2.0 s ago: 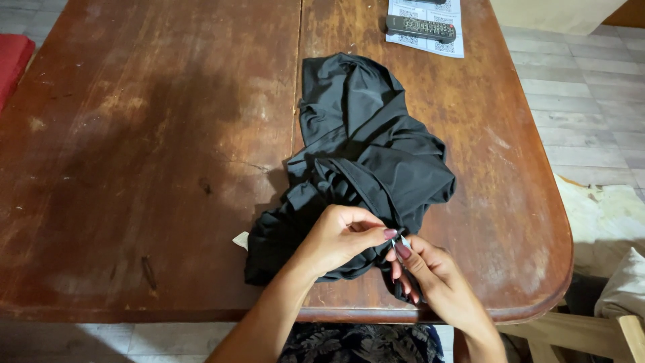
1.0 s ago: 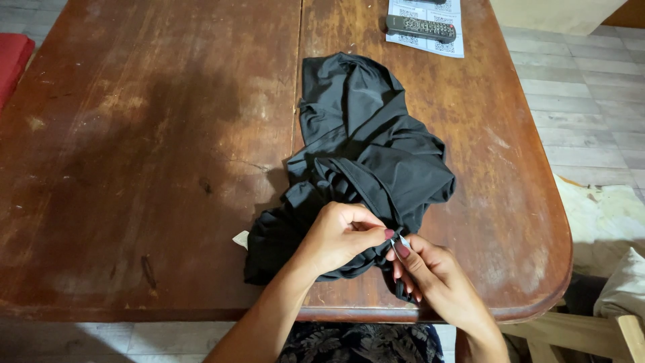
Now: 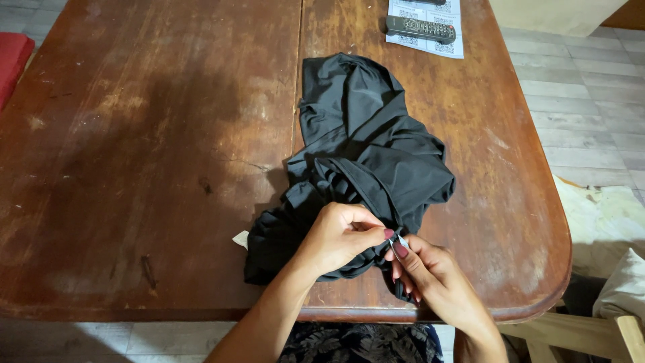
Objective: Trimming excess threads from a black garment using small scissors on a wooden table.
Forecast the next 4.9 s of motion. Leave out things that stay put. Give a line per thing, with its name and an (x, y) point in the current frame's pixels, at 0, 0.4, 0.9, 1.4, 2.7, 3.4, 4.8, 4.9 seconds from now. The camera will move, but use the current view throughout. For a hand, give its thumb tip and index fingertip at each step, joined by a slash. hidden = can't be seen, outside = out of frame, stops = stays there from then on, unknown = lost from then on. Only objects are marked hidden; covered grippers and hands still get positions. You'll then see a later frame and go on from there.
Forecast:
small thread scissors: (400, 247) (417, 247) (426, 235) (429, 238) (431, 255) (484, 235) (610, 260) (640, 259)
left hand: (390, 232)/(387, 240) (390, 231)/(386, 238) (392, 248)/(387, 238) (387, 244)/(393, 229) (377, 228)/(381, 244) (381, 233)/(386, 246) (369, 226)/(367, 246) (367, 228)/(367, 245)
right hand: (399, 247)/(386, 263) (401, 252)/(401, 256) (402, 238)/(399, 237) (400, 243)/(398, 239) (402, 244)/(408, 241) (457, 225)/(450, 235) (572, 276)/(586, 283) outside/(638, 281)

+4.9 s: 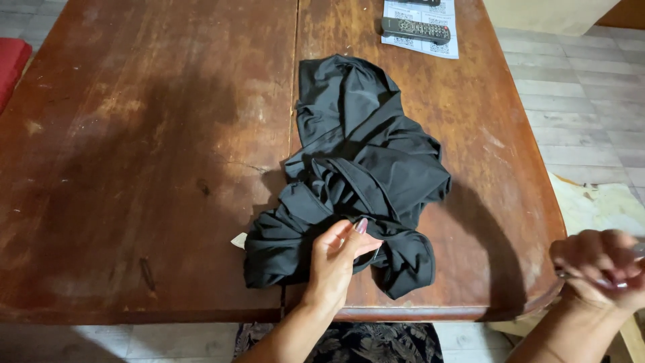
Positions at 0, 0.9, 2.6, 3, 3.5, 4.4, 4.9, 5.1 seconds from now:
small thread scissors: (633, 254) (505, 225) (627, 159) (470, 222) (431, 248) (475, 101) (374, 249) (387, 216)
left hand: (365, 227)/(365, 244) (381, 230)/(389, 240) (383, 267)/(386, 270) (381, 270)/(386, 265) (397, 267)/(384, 264) (375, 296)/(348, 309) (363, 274)/(346, 292) (363, 279)/(343, 302)
right hand: (638, 263)/(631, 276) (470, 214)/(461, 208) (643, 143)/(643, 151) (436, 230)/(416, 210) (403, 260)/(395, 256) (445, 117)/(451, 98) (369, 262)/(357, 262) (360, 237)/(356, 237)

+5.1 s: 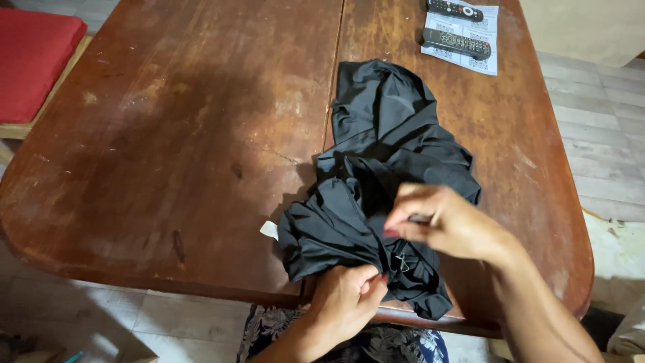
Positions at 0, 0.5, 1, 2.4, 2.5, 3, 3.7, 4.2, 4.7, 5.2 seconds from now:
small thread scissors: (419, 218) (514, 94) (371, 244) outside outside (500, 217) outside outside (619, 200) (444, 288)
tuft of black thread: hidden hidden hidden hidden hidden hidden (614, 180) (537, 209) stops
left hand: (385, 278)/(363, 298) (376, 291)/(357, 309) (369, 270)/(354, 287) (356, 269)/(353, 294) (357, 262)/(356, 290) (356, 258)/(356, 286) (356, 258)/(352, 291) (356, 254)/(357, 285) (357, 251)/(356, 285) (354, 243)/(355, 268)
right hand: (390, 235)/(386, 235) (479, 101)/(475, 106) (366, 255)/(354, 248) outside outside (493, 233)/(482, 222) (633, 165)/(642, 169) (565, 200)/(593, 185) (577, 199)/(612, 176) (415, 309)/(420, 287)

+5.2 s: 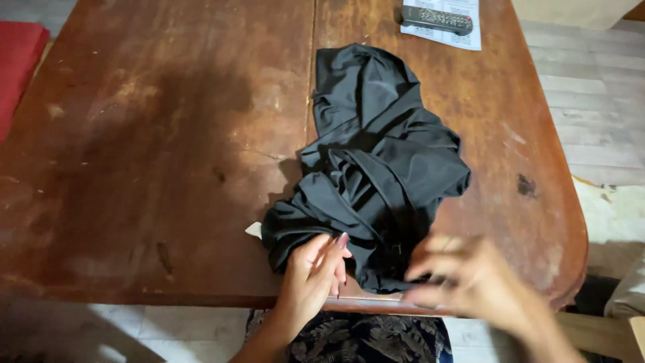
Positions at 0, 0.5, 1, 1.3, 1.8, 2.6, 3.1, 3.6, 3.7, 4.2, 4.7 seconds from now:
small thread scissors: (437, 277) (460, 218) (461, 204) (442, 197) (440, 203) (449, 195) (608, 165) outside outside (461, 207) (375, 220)
left hand: (344, 239)/(347, 264) (348, 232)/(347, 203) (381, 201)/(386, 197) (389, 219)/(391, 195) (388, 213)/(390, 202) (383, 209)/(389, 207) (382, 206)/(386, 208) (381, 207)/(383, 213) (379, 207)/(381, 212) (376, 197)/(380, 200) (366, 188)/(377, 184)
right hand: (410, 301)/(413, 278) (428, 229)/(425, 224) (417, 214)/(414, 199) (397, 213)/(397, 193) (402, 214)/(395, 201) (409, 199)/(407, 195) (561, 148)/(555, 149) outside outside (424, 218)/(415, 199) (340, 222)/(335, 223)

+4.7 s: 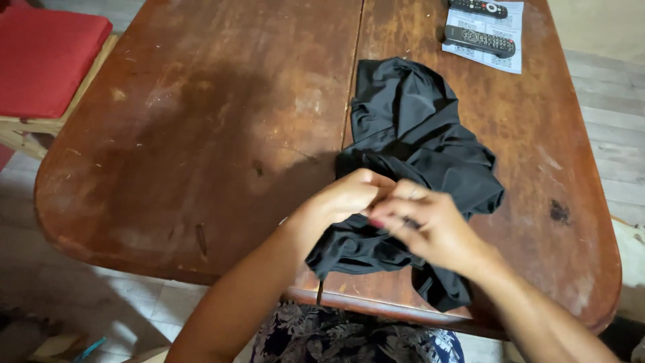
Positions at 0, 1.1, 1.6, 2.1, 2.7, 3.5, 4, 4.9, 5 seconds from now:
small thread scissors: (411, 222) (458, 200) (523, 163) outside outside outside (631, 187) (423, 253) (419, 255)
left hand: (399, 193)/(409, 191) (396, 233)/(395, 229) (406, 239)/(384, 243) (389, 235)/(379, 248) (382, 232)/(383, 240) (385, 234)/(381, 243) (387, 232)/(384, 239) (381, 235)/(366, 250) (382, 236)/(372, 250)
right hand: (377, 221)/(371, 221) (423, 189)/(420, 189) (511, 152)/(499, 143) outside outside (589, 195)/(599, 192) (588, 190)/(595, 176) (397, 237)/(388, 223) (395, 239)/(390, 225)

